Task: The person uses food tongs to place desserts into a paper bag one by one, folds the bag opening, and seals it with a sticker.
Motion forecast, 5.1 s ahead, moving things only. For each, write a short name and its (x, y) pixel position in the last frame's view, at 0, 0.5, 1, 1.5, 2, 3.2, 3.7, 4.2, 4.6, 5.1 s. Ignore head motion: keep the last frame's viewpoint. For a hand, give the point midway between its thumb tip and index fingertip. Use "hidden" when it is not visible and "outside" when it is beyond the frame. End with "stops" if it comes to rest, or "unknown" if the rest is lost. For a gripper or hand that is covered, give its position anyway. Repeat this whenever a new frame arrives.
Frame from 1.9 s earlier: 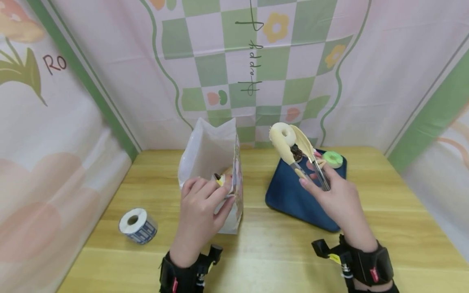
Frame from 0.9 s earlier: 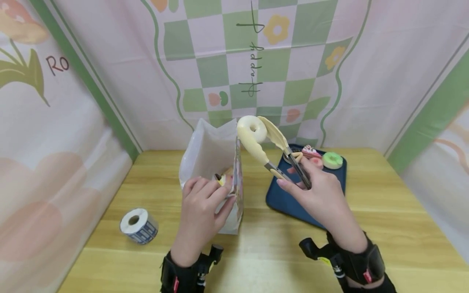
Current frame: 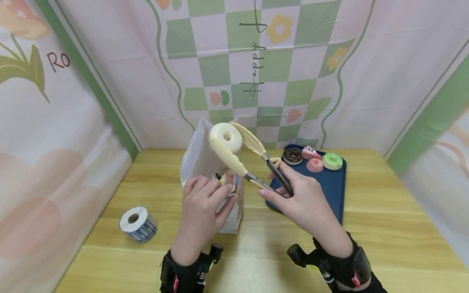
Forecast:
cream-tipped metal food tongs: (256, 164) (247, 169) (265, 164) (291, 162) (309, 161) (326, 163) (329, 166) (330, 170) (329, 173) (328, 175)
white glazed donut: (226, 138) (214, 144) hidden hidden hidden hidden hidden hidden hidden hidden
right hand: (272, 184) (263, 183) (279, 180) (303, 183) (321, 178) (337, 174) (340, 177) (340, 181) stops

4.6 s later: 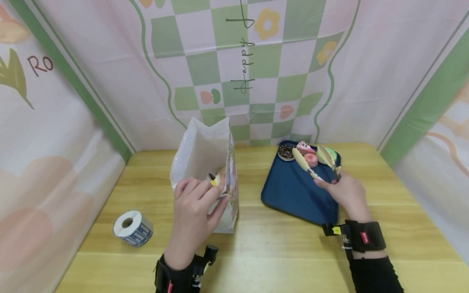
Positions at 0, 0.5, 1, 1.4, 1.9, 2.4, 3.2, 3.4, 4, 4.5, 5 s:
cream-tipped metal food tongs: (322, 168) (322, 170) (320, 171) (322, 171) (322, 169) (324, 165) (319, 156) (319, 155) (311, 154) (303, 155) (292, 156)
pink donut: (311, 160) (311, 160) (311, 160) (311, 159) (309, 156) (309, 150) (300, 134) (299, 132) (289, 131) (278, 128) (263, 128)
right hand: (333, 180) (335, 178) (334, 177) (334, 177) (335, 176) (335, 177) (331, 172) (331, 171) (325, 173) (318, 173) (307, 176)

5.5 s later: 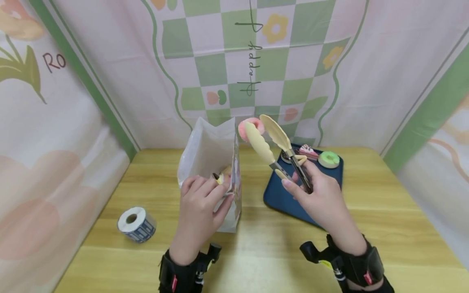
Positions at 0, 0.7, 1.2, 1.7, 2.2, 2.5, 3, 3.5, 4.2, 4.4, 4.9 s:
cream-tipped metal food tongs: (282, 158) (262, 162) (249, 167) (260, 165) (322, 152) (335, 164) (340, 171) stops
pink donut: (251, 129) (229, 135) (214, 143) hidden hidden hidden hidden hidden hidden hidden hidden
right hand: (297, 180) (280, 184) (267, 187) (276, 184) (331, 169) (346, 180) (351, 185) stops

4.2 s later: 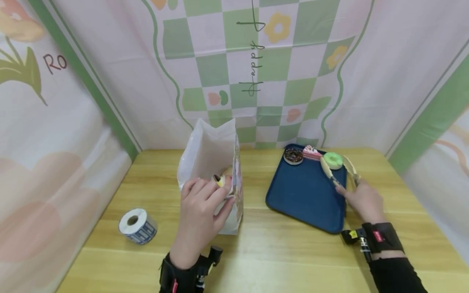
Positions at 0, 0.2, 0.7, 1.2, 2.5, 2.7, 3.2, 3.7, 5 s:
cream-tipped metal food tongs: (344, 176) (344, 176) (346, 173) (339, 164) (287, 158) (278, 160) (264, 163) (253, 167) (322, 165)
green frosted donut: (333, 160) (332, 161) (332, 156) (324, 144) (256, 128) (244, 129) (228, 133) (217, 140) (208, 171)
right hand: (355, 186) (355, 186) (355, 188) (352, 182) (303, 171) (295, 180) (284, 185) (272, 182) (336, 178)

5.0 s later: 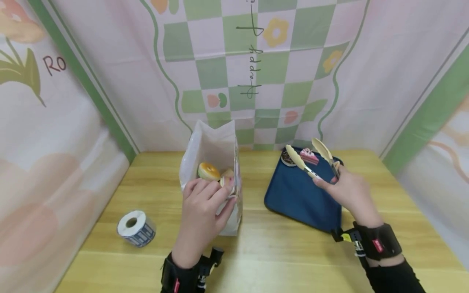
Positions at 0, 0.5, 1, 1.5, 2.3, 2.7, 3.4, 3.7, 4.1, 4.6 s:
cream-tipped metal food tongs: (320, 166) (326, 169) (328, 171) (325, 172) (325, 172) (327, 171) (332, 160) (333, 155) (323, 150) (306, 149)
pink cake slice: (309, 156) (309, 156) (309, 156) (309, 156) (309, 156) (311, 153) (316, 139) (314, 129) (302, 122) (279, 118)
right hand: (333, 179) (340, 174) (339, 180) (336, 181) (340, 177) (340, 176) (344, 170) (345, 167) (340, 158) (324, 157)

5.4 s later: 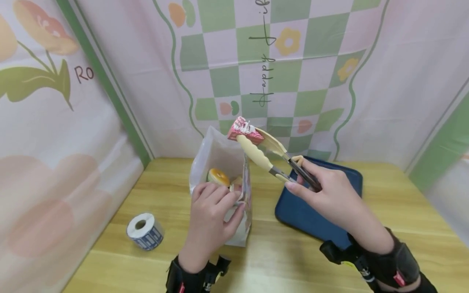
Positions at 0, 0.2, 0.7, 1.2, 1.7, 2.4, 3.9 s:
cream-tipped metal food tongs: (279, 163) (275, 166) (267, 172) (266, 173) (285, 159) (311, 166) (321, 184)
pink cake slice: (244, 131) (239, 136) (231, 143) (228, 145) hidden hidden hidden
right hand: (299, 183) (293, 183) (286, 185) (284, 185) (303, 178) (326, 173) (336, 188)

